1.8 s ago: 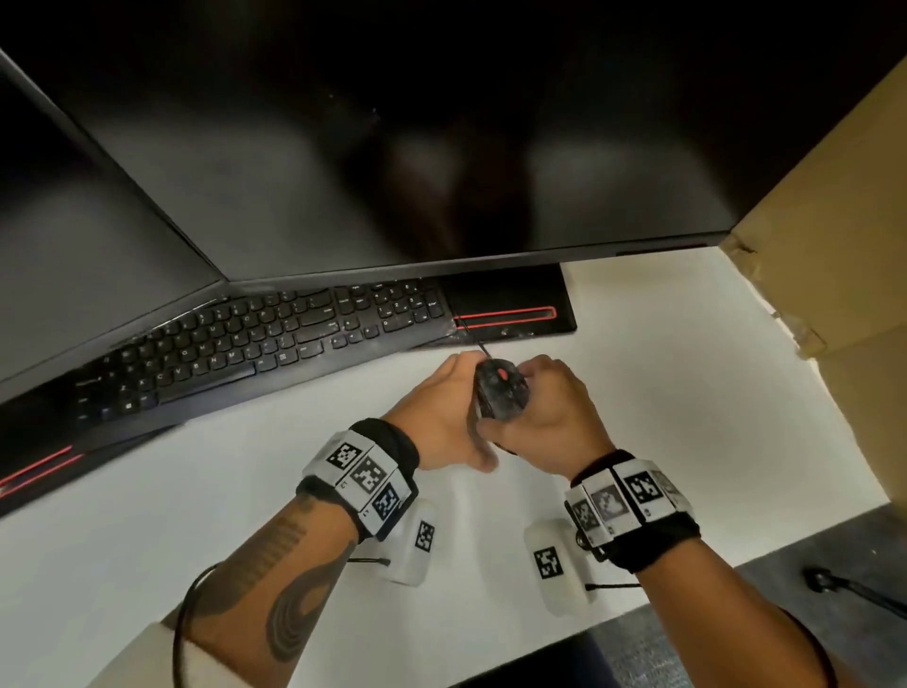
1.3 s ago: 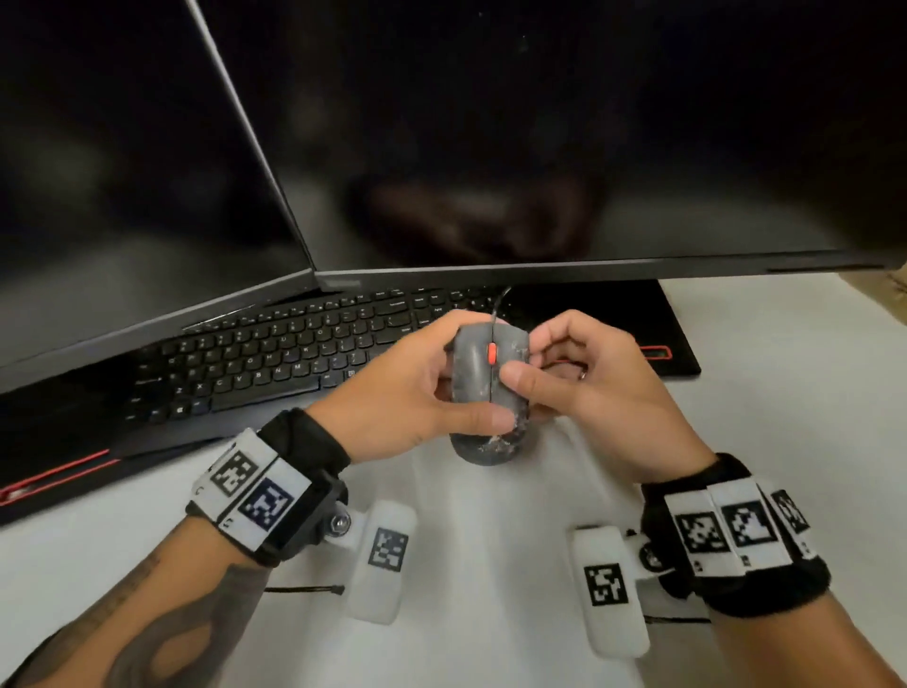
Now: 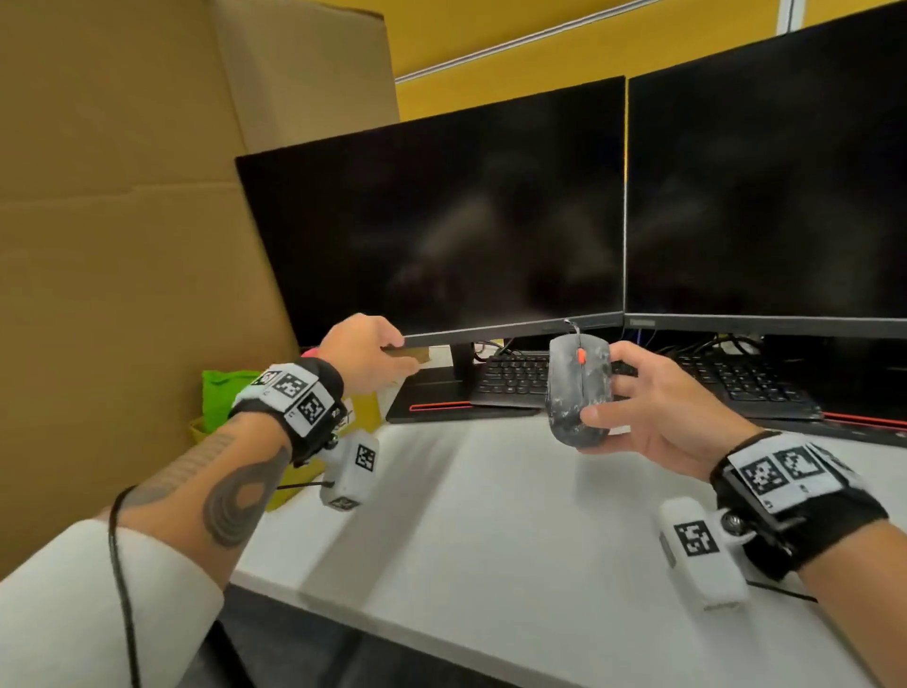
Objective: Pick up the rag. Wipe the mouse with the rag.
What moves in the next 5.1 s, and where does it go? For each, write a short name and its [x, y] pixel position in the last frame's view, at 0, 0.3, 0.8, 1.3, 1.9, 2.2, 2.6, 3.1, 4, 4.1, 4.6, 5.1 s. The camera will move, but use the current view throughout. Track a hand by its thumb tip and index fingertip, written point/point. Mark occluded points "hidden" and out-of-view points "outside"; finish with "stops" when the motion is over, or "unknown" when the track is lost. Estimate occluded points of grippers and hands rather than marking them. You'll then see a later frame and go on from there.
dark gray wired mouse with red wheel: [578, 390] [573, 401] [580, 402] [631, 362] [655, 355] [650, 359] [632, 369] [624, 388] [637, 358] [639, 357] [627, 364] [622, 375]
green rag: [224, 396] [224, 396] [232, 401] [570, 402] [602, 399] [587, 387] [574, 402] [577, 415] [581, 402] stops
left hand: [419, 358]/[404, 341] [306, 378]/[283, 389] [274, 319]/[239, 320] [524, 273]/[496, 320] [565, 343]/[593, 337] [560, 355]/[592, 313] [582, 378]/[592, 341] [578, 321]/[574, 353] [577, 314]/[577, 358] [572, 310]/[601, 346] [577, 344]/[588, 325] [584, 332]/[587, 348]
right hand: [582, 422]/[574, 372] [575, 430]/[568, 382] [582, 430]/[574, 383] [633, 389]/[628, 343] [658, 382]/[646, 333] [654, 387]/[643, 337] [636, 396]/[617, 342] [642, 412]/[605, 363] [643, 377]/[626, 340] [638, 373]/[630, 337] [619, 388]/[620, 340] [613, 404]/[604, 346]

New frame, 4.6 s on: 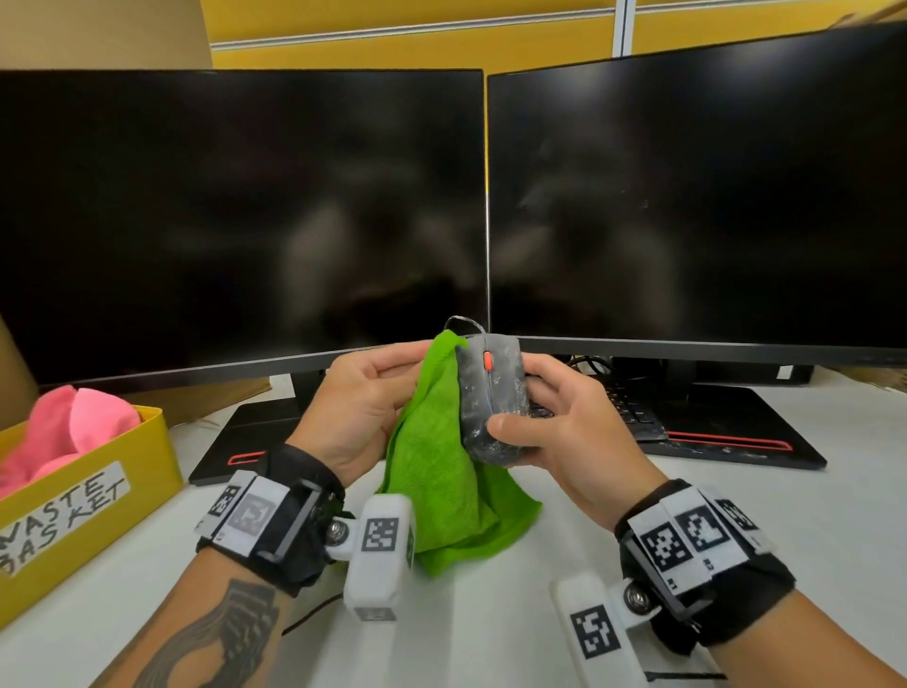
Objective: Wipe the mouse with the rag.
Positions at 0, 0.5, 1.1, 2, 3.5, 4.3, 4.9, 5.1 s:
dark gray wired mouse with red wheel: [493, 399] [488, 411] [486, 415] [486, 392] [491, 397] [498, 380] [503, 375] [496, 391]
left hand: [436, 376]/[449, 351] [444, 361]/[449, 378] [436, 369]/[449, 372] [427, 365]/[438, 350] [456, 386]/[458, 372] [476, 409]/[468, 384] [437, 369]/[462, 377] [434, 363]/[459, 362]
right hand: [485, 428]/[485, 369] [478, 447]/[467, 377] [484, 450]/[470, 375] [490, 425]/[485, 353] [490, 431]/[485, 365] [498, 414]/[491, 356] [522, 401]/[483, 354] [517, 411]/[470, 366]

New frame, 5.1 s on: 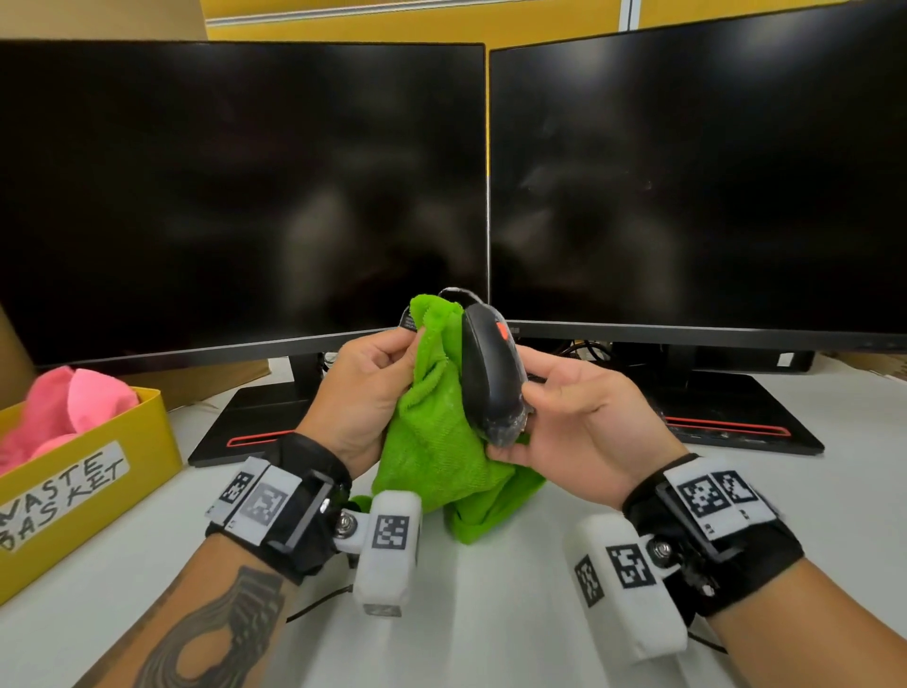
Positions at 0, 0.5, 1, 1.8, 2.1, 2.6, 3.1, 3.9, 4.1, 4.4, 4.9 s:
dark gray wired mouse with red wheel: [495, 373] [478, 394] [484, 391] [499, 364] [510, 361] [513, 354] [515, 351] [503, 355] stops
green rag: [441, 430] [431, 436] [439, 438] [454, 444] [462, 448] [464, 451] [465, 453] [467, 462] [472, 457] [472, 461] [479, 462]
left hand: [433, 345]/[457, 344] [435, 339]/[449, 327] [448, 349]/[453, 329] [459, 366]/[467, 344] [481, 388]/[477, 340] [478, 401]/[474, 339] [488, 395]/[479, 352] [476, 419]/[473, 374] [467, 369]/[476, 359] [488, 397]/[476, 355] [494, 390]/[480, 361]
right hand: [515, 392]/[469, 348] [495, 412]/[456, 364] [498, 412]/[460, 353] [509, 383]/[481, 341] [504, 386]/[493, 346] [511, 382]/[497, 349] [505, 383]/[502, 351] [517, 372]/[479, 356] stops

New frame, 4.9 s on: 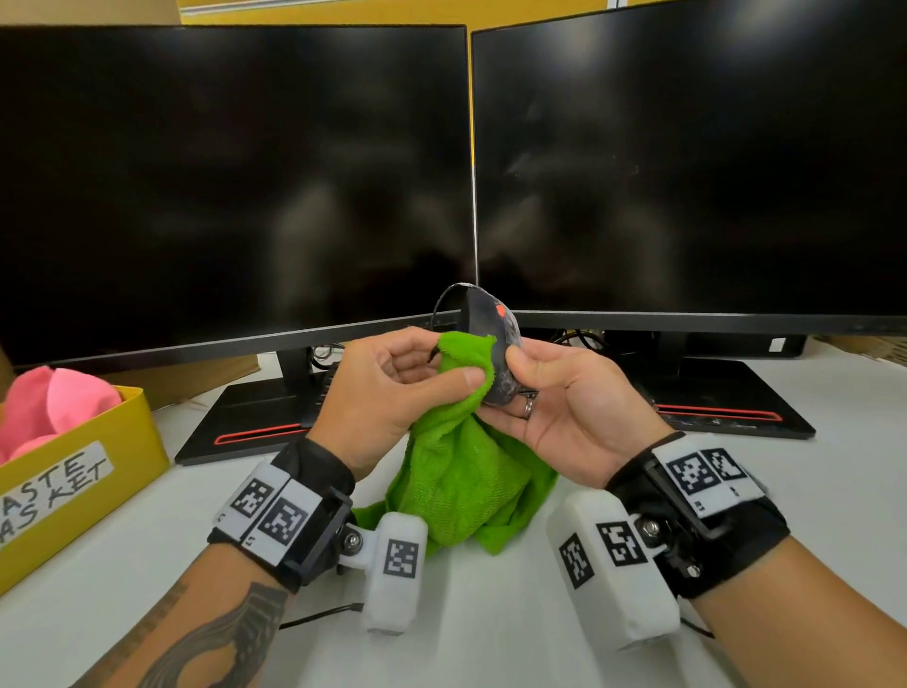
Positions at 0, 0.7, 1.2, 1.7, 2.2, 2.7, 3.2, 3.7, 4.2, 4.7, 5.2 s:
dark gray wired mouse with red wheel: [495, 345] [487, 343] [459, 353] [437, 344] [421, 334] [457, 363] [477, 399] [486, 449] [486, 460] [492, 461] [490, 442]
green rag: [466, 454] [462, 456] [467, 463] [485, 447] [519, 429] [533, 397] [537, 405] [551, 434] [546, 419] [559, 422] [556, 427]
left hand: [480, 380]/[466, 351] [418, 357]/[433, 352] [449, 340]/[472, 350] [417, 317]/[464, 323] [399, 307]/[438, 306] [449, 347]/[479, 346] [474, 379]/[485, 386] [502, 432]/[496, 446] [505, 441]/[487, 459] [502, 443]/[490, 461] [502, 421]/[479, 439]
right hand: [506, 359]/[469, 343] [492, 377]/[486, 321] [489, 362]/[486, 332] [498, 366]/[483, 363] [564, 335]/[535, 346] [600, 332]/[519, 298] [541, 328]/[523, 304] [519, 348]/[514, 352] [551, 325]/[529, 338] [544, 333]/[552, 350] [549, 357]/[532, 329]

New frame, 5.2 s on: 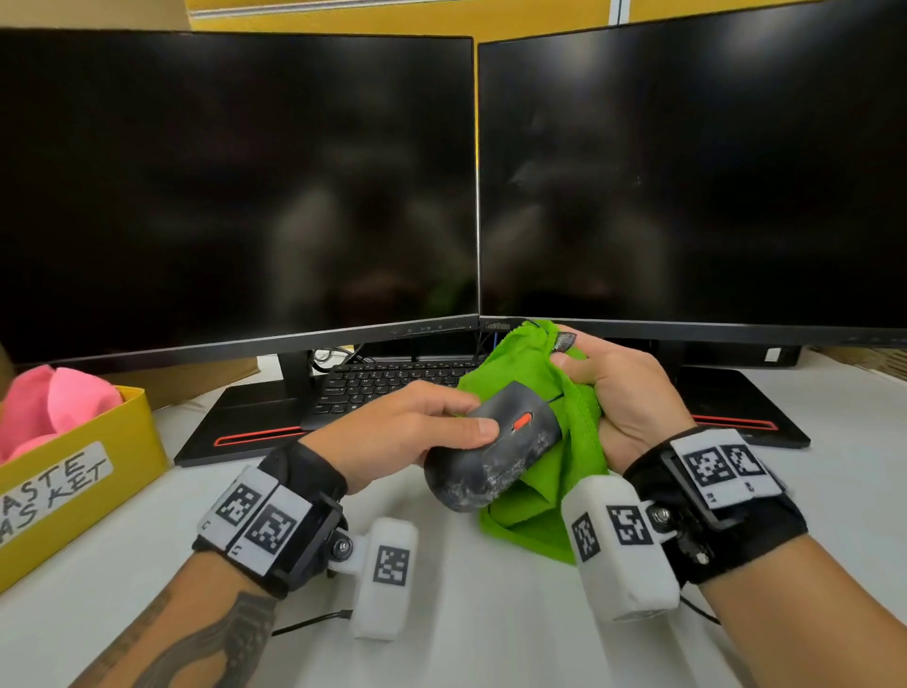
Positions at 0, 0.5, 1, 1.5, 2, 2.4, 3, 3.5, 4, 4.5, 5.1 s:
dark gray wired mouse with red wheel: [492, 447] [479, 418] [488, 434] [481, 400] [472, 404] [475, 401] [479, 412] [487, 428] [471, 389] stops
green rag: [556, 433] [540, 431] [544, 436] [545, 428] [524, 437] [533, 439] [534, 446] [542, 449] [520, 434] [525, 444] [527, 440]
left hand: [505, 426]/[480, 444] [488, 397]/[488, 415] [500, 423]/[499, 430] [475, 389]/[483, 399] [490, 386]/[483, 399] [479, 389]/[480, 401] [494, 401]/[485, 417] [499, 416]/[495, 431] [479, 374]/[469, 396] [482, 379]/[477, 402] [483, 377]/[487, 395]
right hand: [550, 363]/[533, 336] [527, 354]/[521, 343] [530, 346]/[519, 352] [577, 333]/[549, 334] [499, 371]/[512, 349] [521, 358]/[507, 348] [523, 357]/[504, 353] [530, 342]/[512, 357] [522, 342]/[489, 341] [516, 355]/[496, 355] [522, 350]/[502, 344]

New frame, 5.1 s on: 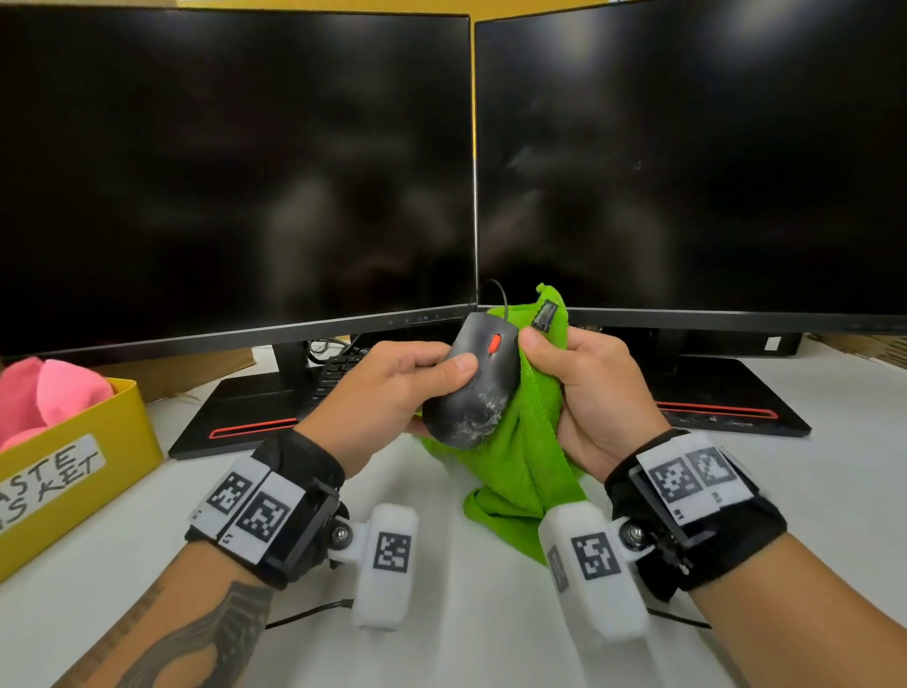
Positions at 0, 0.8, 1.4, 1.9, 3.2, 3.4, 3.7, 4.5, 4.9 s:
dark gray wired mouse with red wheel: [473, 382] [472, 382] [457, 352] [442, 371] [448, 326] [453, 330] [455, 324] [445, 325] [455, 322]
green rag: [526, 430] [524, 428] [518, 414] [488, 409] [499, 425] [505, 431] stops
left hand: [482, 365]/[486, 384] [483, 366]/[486, 380] [446, 342]/[469, 355] [462, 346]/[488, 346] [456, 324]/[481, 330] [455, 321]/[475, 344] [450, 313]/[467, 344] [452, 321]/[477, 338] [436, 318]/[470, 328]
right hand: [521, 339]/[500, 333] [501, 356]/[496, 336] [576, 330]/[506, 314] [485, 370]/[498, 306] [478, 357]/[467, 319] [492, 353]/[481, 334] [501, 339]/[490, 347] [474, 376]/[476, 320] [509, 332]/[504, 343]

